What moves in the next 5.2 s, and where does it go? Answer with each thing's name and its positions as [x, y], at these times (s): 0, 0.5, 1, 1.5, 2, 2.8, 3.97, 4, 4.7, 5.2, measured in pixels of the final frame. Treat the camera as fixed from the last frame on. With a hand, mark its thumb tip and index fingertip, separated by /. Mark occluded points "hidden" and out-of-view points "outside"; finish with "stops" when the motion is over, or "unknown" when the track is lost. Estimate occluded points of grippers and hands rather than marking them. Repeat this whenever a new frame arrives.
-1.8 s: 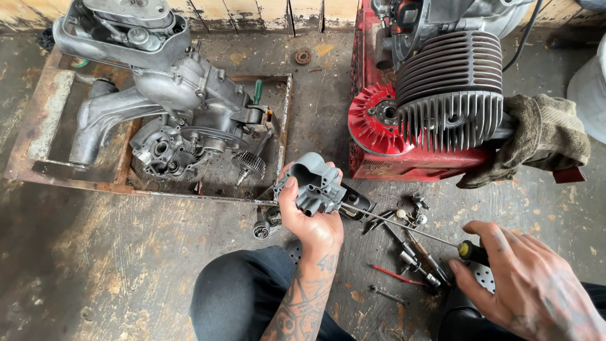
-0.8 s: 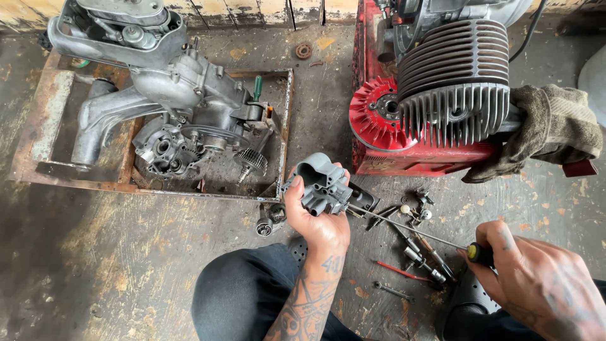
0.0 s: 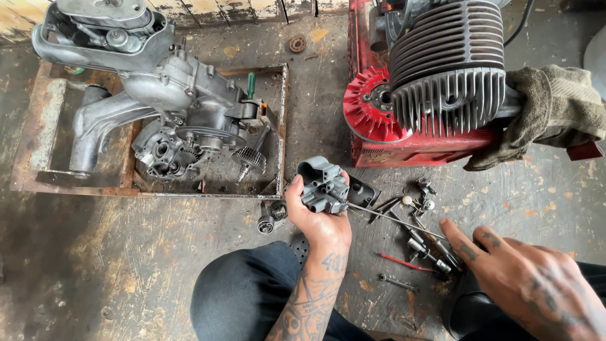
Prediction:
grey metal carburetor body: [323, 187] [326, 187] [330, 188] [334, 190] [371, 203] [376, 208] [298, 229] [299, 229] [343, 211] [425, 206]
long screwdriver with black and yellow handle: [436, 236] [436, 234] [439, 233] [450, 235] [437, 205] [416, 210] hidden hidden [442, 211] [469, 210]
left hand: [295, 180]/[312, 165] [299, 179]/[317, 165] [303, 179]/[320, 167] [308, 178]/[323, 167] [353, 201]/[346, 183] [367, 206]/[352, 189] [276, 217]/[292, 209] [278, 216]/[293, 209] [323, 198]/[339, 187] [388, 187]/[428, 181]
right hand: [492, 273]/[448, 221] [489, 262]/[447, 220] [483, 270]/[446, 218] [503, 250]/[467, 219] [420, 227]/[403, 231] [400, 239]/[400, 240] [426, 215]/[429, 209] [425, 212]/[427, 206] [440, 225]/[439, 222] [452, 276]/[453, 178]

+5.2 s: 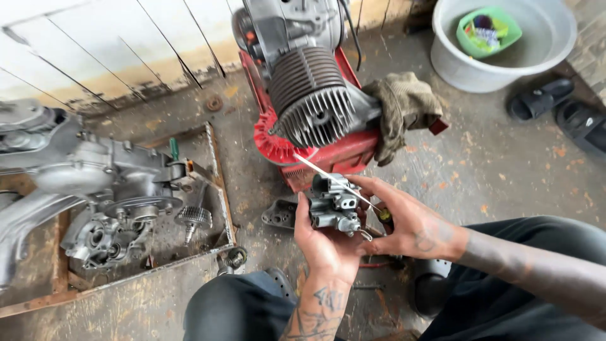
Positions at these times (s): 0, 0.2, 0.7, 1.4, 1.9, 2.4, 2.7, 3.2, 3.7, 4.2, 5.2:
grey metal carburetor body: [334, 204] [344, 196] [371, 197] [261, 185] [244, 200] [251, 206] [253, 208] [256, 210] [267, 212] [266, 212] [270, 216]
long screwdriver with black and yellow handle: [362, 197] [369, 180] [388, 174] [403, 219] [384, 257] [385, 253] [387, 254] [389, 255] [390, 252] [393, 254] [398, 262]
left hand: [302, 197]/[332, 184] [304, 191]/[334, 175] [382, 220]/[366, 178] [289, 203]/[243, 165] [276, 217]/[221, 179] [284, 222]/[226, 183] [285, 224]/[229, 184] [287, 228]/[234, 184] [291, 229]/[248, 185] [290, 229]/[248, 188] [296, 237]/[251, 190]
right hand: [365, 254]/[345, 176] [357, 243]/[351, 164] [392, 228]/[364, 172] [415, 241]/[389, 228] [402, 273]/[369, 253] [405, 270]/[370, 246] [408, 270]/[372, 246] [415, 268]/[378, 251] [415, 272]/[378, 245] [414, 269]/[376, 253] [424, 280]/[383, 258]

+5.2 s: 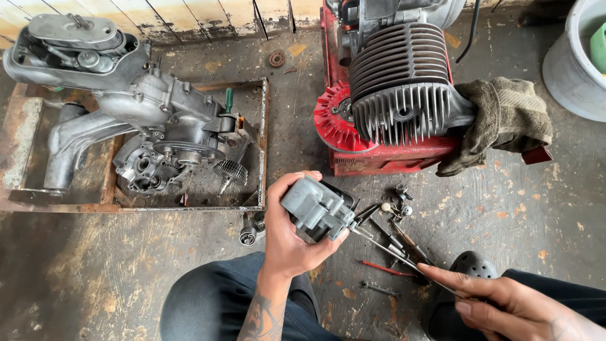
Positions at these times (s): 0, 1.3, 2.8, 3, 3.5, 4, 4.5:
grey metal carburetor body: [316, 207] [319, 194] [306, 201] [305, 202] [308, 205] stops
long screwdriver with black and yellow handle: [438, 283] [447, 266] [444, 268] [445, 269] [442, 266] [438, 257] [440, 261]
left hand: [338, 236]/[302, 176] [342, 214]/[305, 169] [330, 220]/[291, 176] stops
right hand: [465, 312]/[422, 273] [485, 288]/[437, 259] [479, 293]/[438, 265] [482, 292]/[441, 263] [480, 300]/[444, 265] [479, 289]/[442, 254] [481, 291]/[444, 254]

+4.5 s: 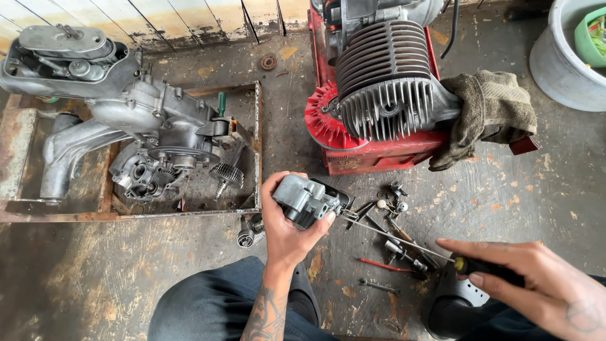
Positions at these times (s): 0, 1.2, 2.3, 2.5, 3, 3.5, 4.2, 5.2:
long screwdriver with black and yellow handle: [435, 253] [438, 248] [436, 243] stops
left hand: [328, 218]/[290, 176] [328, 220]/[291, 180] [326, 216]/[287, 179] [324, 215]/[286, 179] [326, 218]/[287, 179] [320, 218]/[280, 179] [320, 220]/[279, 180] [322, 221]/[283, 182]
right hand: [476, 281]/[438, 246] [475, 276]/[471, 245] [478, 257]/[474, 242] [463, 270]/[474, 243] [462, 263]/[470, 235] [471, 269]/[474, 240] [469, 266]/[472, 237] [468, 265]/[469, 235]

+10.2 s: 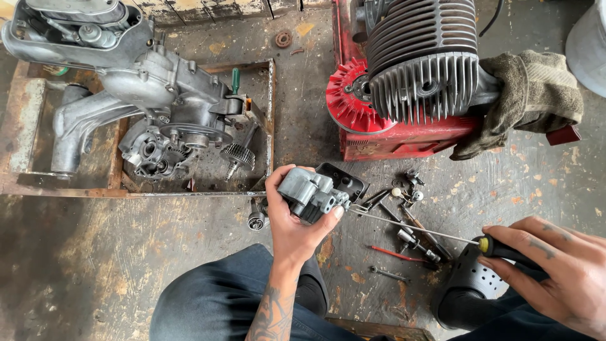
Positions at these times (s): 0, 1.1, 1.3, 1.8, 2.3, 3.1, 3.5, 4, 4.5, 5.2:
long screwdriver with black and yellow handle: [456, 238] [458, 239] [459, 238] [456, 239] [454, 240] [452, 240] [453, 243] [450, 248] [454, 247] [449, 249]
right hand: [492, 265]/[491, 228] [490, 259]/[495, 235] [490, 261]/[499, 233] [483, 264]/[492, 233] [480, 256]/[496, 225] [487, 257]/[499, 233] [479, 261]/[493, 243] [477, 274]/[476, 256] [483, 266]/[482, 267] [478, 268]/[476, 273]

